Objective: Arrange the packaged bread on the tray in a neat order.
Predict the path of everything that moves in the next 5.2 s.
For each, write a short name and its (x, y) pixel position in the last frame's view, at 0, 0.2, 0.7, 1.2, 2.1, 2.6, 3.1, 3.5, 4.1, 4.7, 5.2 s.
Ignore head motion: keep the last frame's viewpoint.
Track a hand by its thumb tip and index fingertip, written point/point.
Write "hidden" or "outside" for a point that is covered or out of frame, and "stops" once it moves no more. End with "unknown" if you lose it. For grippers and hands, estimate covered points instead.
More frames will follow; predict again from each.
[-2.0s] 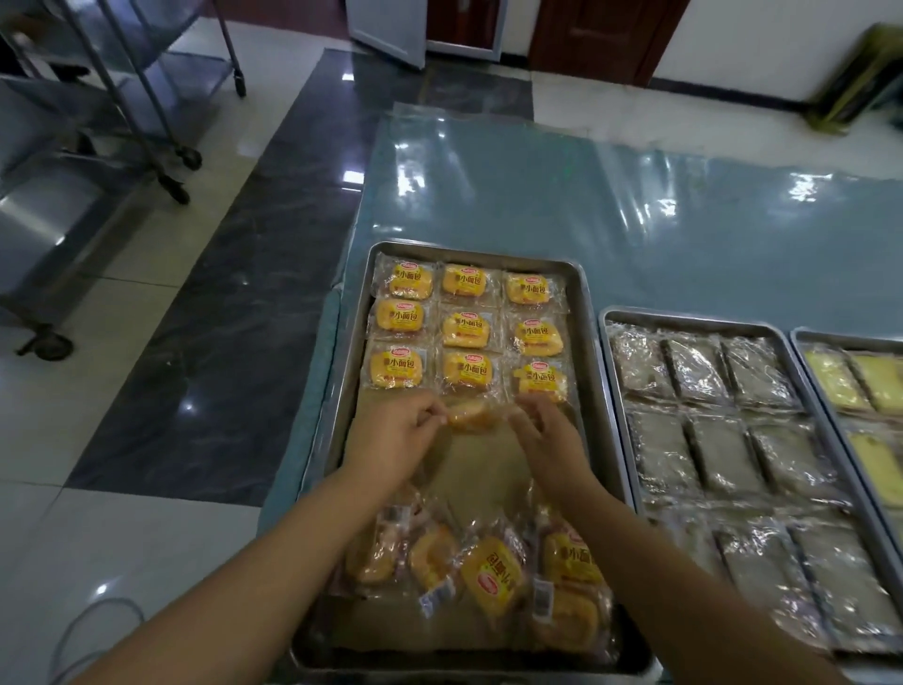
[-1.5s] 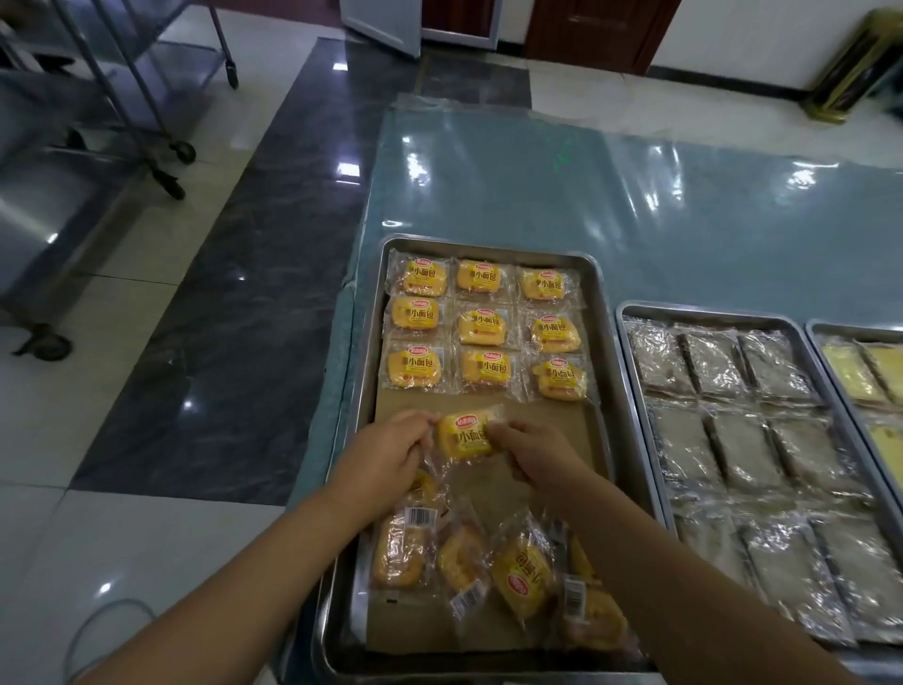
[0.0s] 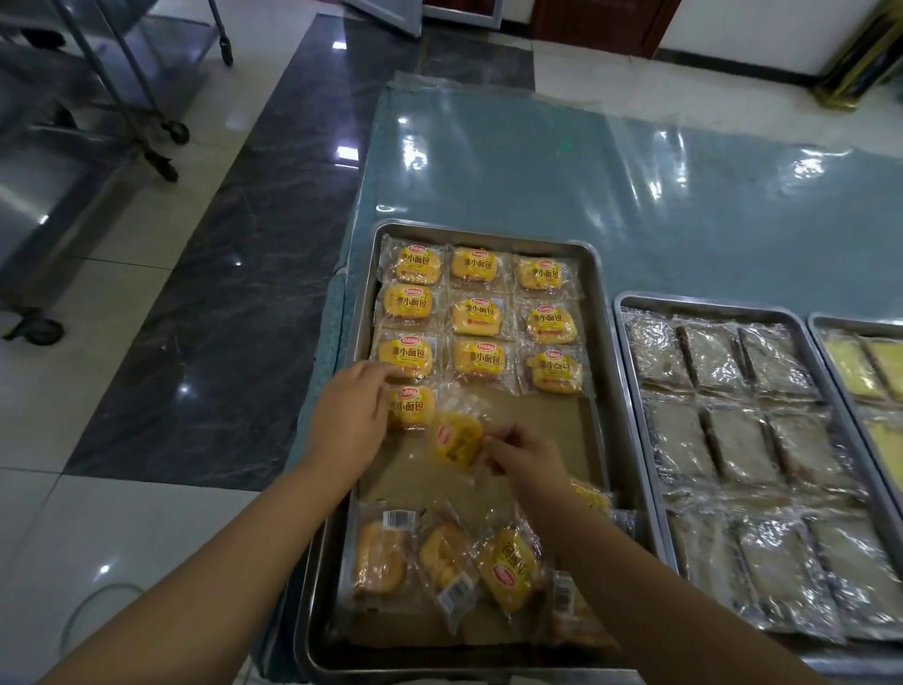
yellow packaged bread: (457, 438) (501, 410) (489, 424) (480, 412) stops
yellow packaged bread: (587, 499) (587, 499) (587, 499) (587, 499) (580, 446) (589, 446) (570, 423) stops
yellow packaged bread: (582, 537) (582, 537) (582, 537) (582, 537) (582, 537) (582, 537) (582, 537) (582, 537) (581, 526) (577, 495) (582, 492)
left hand: (386, 385)/(399, 369) (418, 419)/(431, 404) (411, 426)/(435, 405) (407, 430)/(435, 403) (561, 458)/(531, 407) (561, 451)/(563, 430) (546, 433)/(549, 397) (541, 438)/(552, 405) (573, 497)/(553, 465) (572, 512)/(542, 480) (559, 504)/(567, 452)
right hand: (484, 447)/(484, 446) (516, 432)/(514, 428) (501, 435)/(503, 422) (490, 426)/(486, 403) (596, 437)/(601, 438) (599, 445)/(602, 395) (590, 477)/(574, 425) (586, 443)/(562, 406) (604, 520)/(604, 505) (587, 527)/(576, 485) (606, 533)/(585, 489)

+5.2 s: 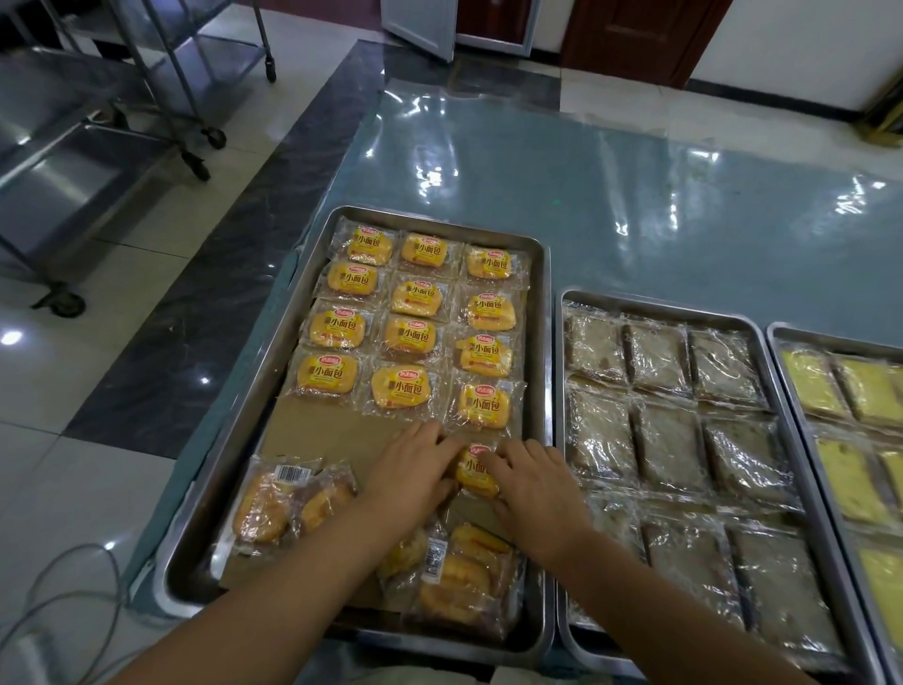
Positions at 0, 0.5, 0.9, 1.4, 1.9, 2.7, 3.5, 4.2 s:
yellow packaged bread: (402, 552) (402, 552) (393, 546) (386, 458) (393, 456) (387, 447) stops
yellow packaged bread: (264, 507) (264, 507) (264, 507) (264, 507) (264, 507) (264, 507) (305, 422) (296, 440)
left hand: (457, 480)/(472, 429) (396, 456)/(404, 436) (359, 515)/(358, 505) (364, 459)/(361, 417) (379, 460)/(395, 418) (317, 421)/(325, 394) (307, 448)/(305, 411) (275, 428)/(276, 388)
right hand: (497, 512)/(482, 465) (466, 482)/(471, 449) (391, 502)/(396, 455) (393, 481)/(399, 474) (469, 474)/(463, 437) (398, 468)/(392, 454) (296, 433)/(287, 432) (359, 476)/(358, 454)

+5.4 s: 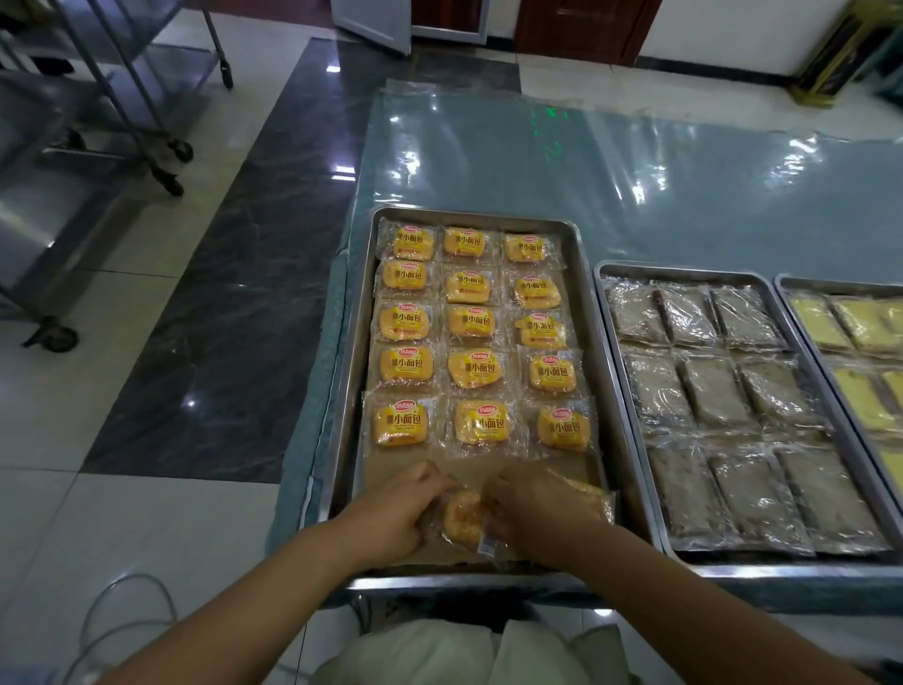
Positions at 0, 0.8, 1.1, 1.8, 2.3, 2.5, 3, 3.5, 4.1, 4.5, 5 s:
yellow packaged bread: (467, 518) (412, 501) (400, 497) (413, 501) (423, 503) (423, 503) (423, 503) (423, 503) (404, 500) (396, 497) (396, 497)
yellow packaged bread: (574, 516) (574, 516) (574, 516) (572, 527) (587, 507) (563, 484) (504, 489) (524, 481) (498, 492) (493, 499) (497, 502)
yellow packaged bread: (588, 496) (588, 496) (588, 496) (588, 496) (588, 496) (588, 496) (588, 496) (588, 496) (588, 496) (588, 496) (575, 509)
left hand: (428, 523)/(466, 481) (404, 459)/(393, 463) (404, 521)/(408, 485) (463, 499)/(479, 453) (541, 507)/(551, 495) (511, 463)/(522, 466) (456, 505)/(477, 489) (496, 469)/(520, 439) (439, 501)/(449, 490) (470, 500)/(487, 466) (492, 509)/(510, 477)
right hand: (479, 511)/(482, 500) (458, 478)/(450, 474) (447, 477)/(441, 466) (556, 481)/(544, 454) (587, 516)/(594, 500) (559, 497)/(582, 482) (525, 525)/(508, 495) (526, 472)/(517, 429) (530, 495)/(533, 481) (518, 500)/(499, 477) (576, 514)/(574, 476)

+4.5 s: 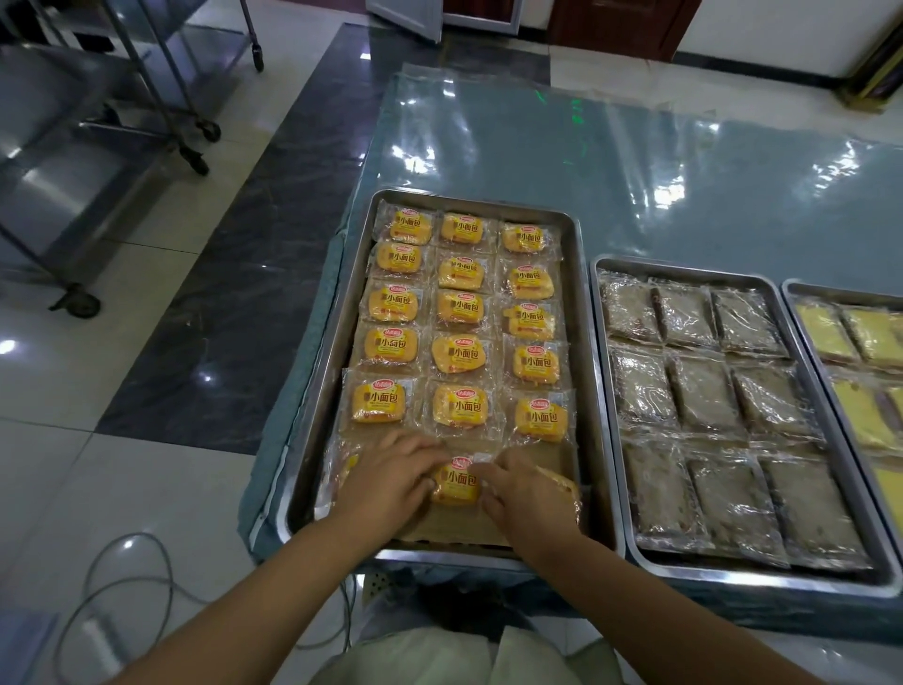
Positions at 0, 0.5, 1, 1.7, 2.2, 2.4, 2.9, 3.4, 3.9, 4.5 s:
yellow packaged bread: (559, 489) (542, 498) (569, 463) (542, 496) (546, 483) stops
left hand: (433, 480)/(454, 448) (455, 491)/(476, 461) (514, 472)/(521, 426) (492, 470)/(495, 411) (497, 454)/(486, 395) (503, 441)/(496, 386) (492, 407)/(490, 358) (488, 387)/(485, 351) (491, 335)/(482, 299) (408, 310)/(398, 273)
right hand: (481, 484)/(466, 460) (540, 503)/(543, 466) (571, 465)/(598, 443) (545, 510)/(533, 473) (542, 460)/(535, 424) (530, 441)/(527, 394) (531, 413)/(523, 366) (526, 388)/(521, 346) (520, 343)/(524, 309) (498, 346)/(504, 309)

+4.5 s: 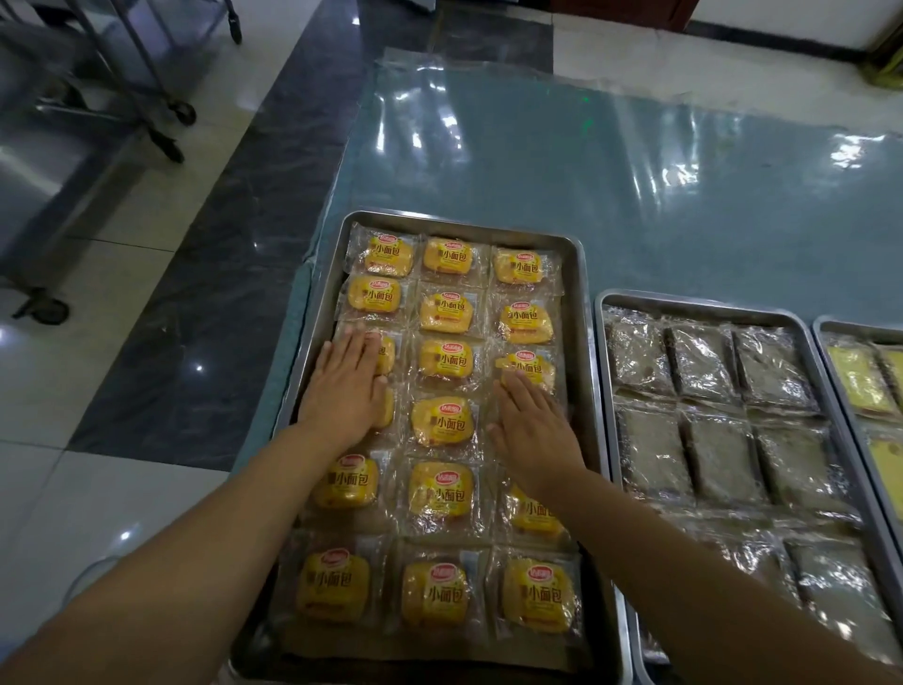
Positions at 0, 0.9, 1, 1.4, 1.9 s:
left hand: (383, 371)/(371, 325) (372, 512)/(368, 447) (372, 516)/(368, 449) (379, 402)/(374, 347) (387, 340)/(386, 298)
right hand: (488, 418)/(495, 370) (424, 554)/(428, 499) (425, 554)/(427, 497) (422, 508)/(426, 455) (437, 474)/(444, 433)

